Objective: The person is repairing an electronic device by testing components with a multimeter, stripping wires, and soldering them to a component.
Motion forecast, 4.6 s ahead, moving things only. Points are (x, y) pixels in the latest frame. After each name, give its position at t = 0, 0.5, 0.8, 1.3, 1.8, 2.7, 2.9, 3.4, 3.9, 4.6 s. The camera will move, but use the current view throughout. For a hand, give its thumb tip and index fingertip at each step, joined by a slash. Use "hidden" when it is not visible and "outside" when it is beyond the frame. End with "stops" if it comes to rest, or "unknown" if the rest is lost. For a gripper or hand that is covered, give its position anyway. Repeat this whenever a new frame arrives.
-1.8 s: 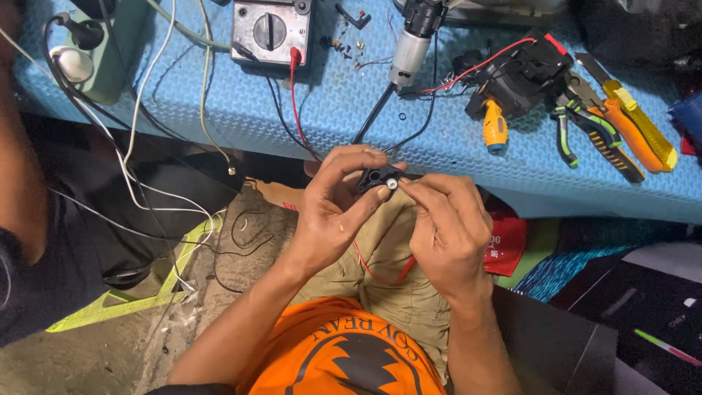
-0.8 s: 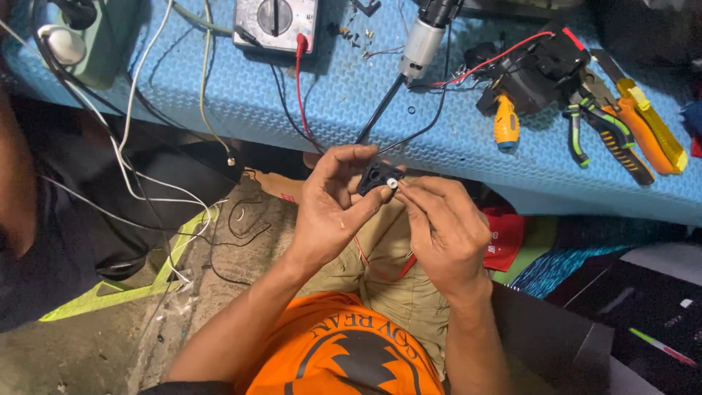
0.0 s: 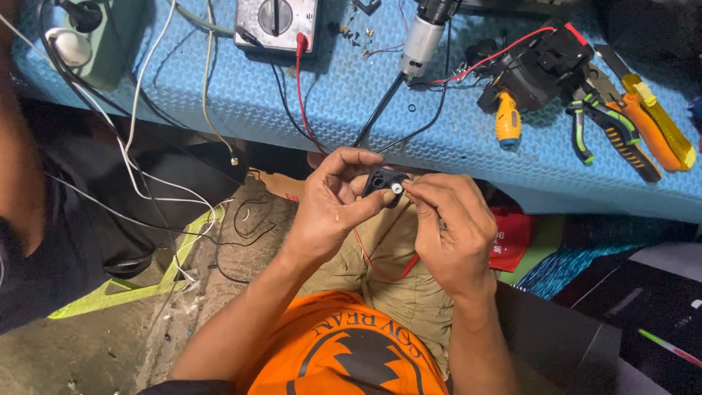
small black plastic component with white knob: (385, 184) (381, 184) (387, 176) (405, 102) (405, 95) (405, 100) stops
short thin white wire: hidden hidden hidden hidden (447, 203) (434, 198) (430, 195) (433, 191) (438, 194) hidden
left hand: (388, 196)/(376, 157) (386, 194)/(370, 149) (384, 187)/(372, 138) (403, 116)/(401, 71) (402, 106)/(409, 81) (404, 102)/(413, 87) stops
right hand: (416, 185)/(406, 187) (400, 190)/(400, 184) (407, 178)/(405, 177) (434, 104)/(424, 106) (435, 91)/(422, 90) (441, 92)/(421, 98) (440, 91)/(422, 96) (441, 90)/(424, 98) (440, 90)/(423, 97) (446, 93)/(419, 102)

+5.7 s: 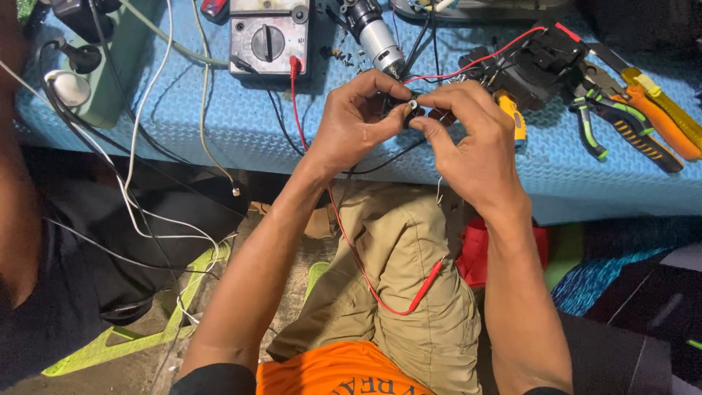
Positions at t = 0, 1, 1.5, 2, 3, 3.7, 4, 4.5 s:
left hand: (408, 107)/(405, 99) (407, 108)/(407, 99) (408, 110)/(410, 99) (409, 113)/(411, 98) (408, 109)/(411, 102) (407, 109)/(411, 101) (408, 108)/(412, 101) (408, 121)/(412, 86)
right hand: (417, 115)/(423, 101) (423, 115)/(426, 114) (425, 112)/(428, 111) (435, 110)/(426, 104) (430, 109)/(426, 100) (424, 110)/(423, 105) (423, 110)/(425, 110) (429, 109)/(428, 108)

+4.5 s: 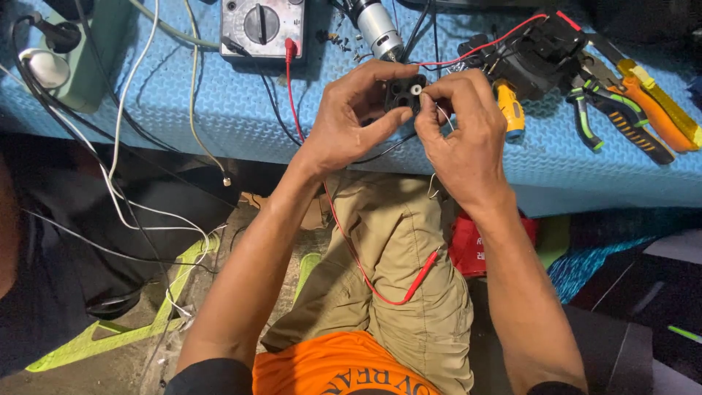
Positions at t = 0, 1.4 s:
left hand: (409, 110)/(413, 73) (415, 117)/(420, 95)

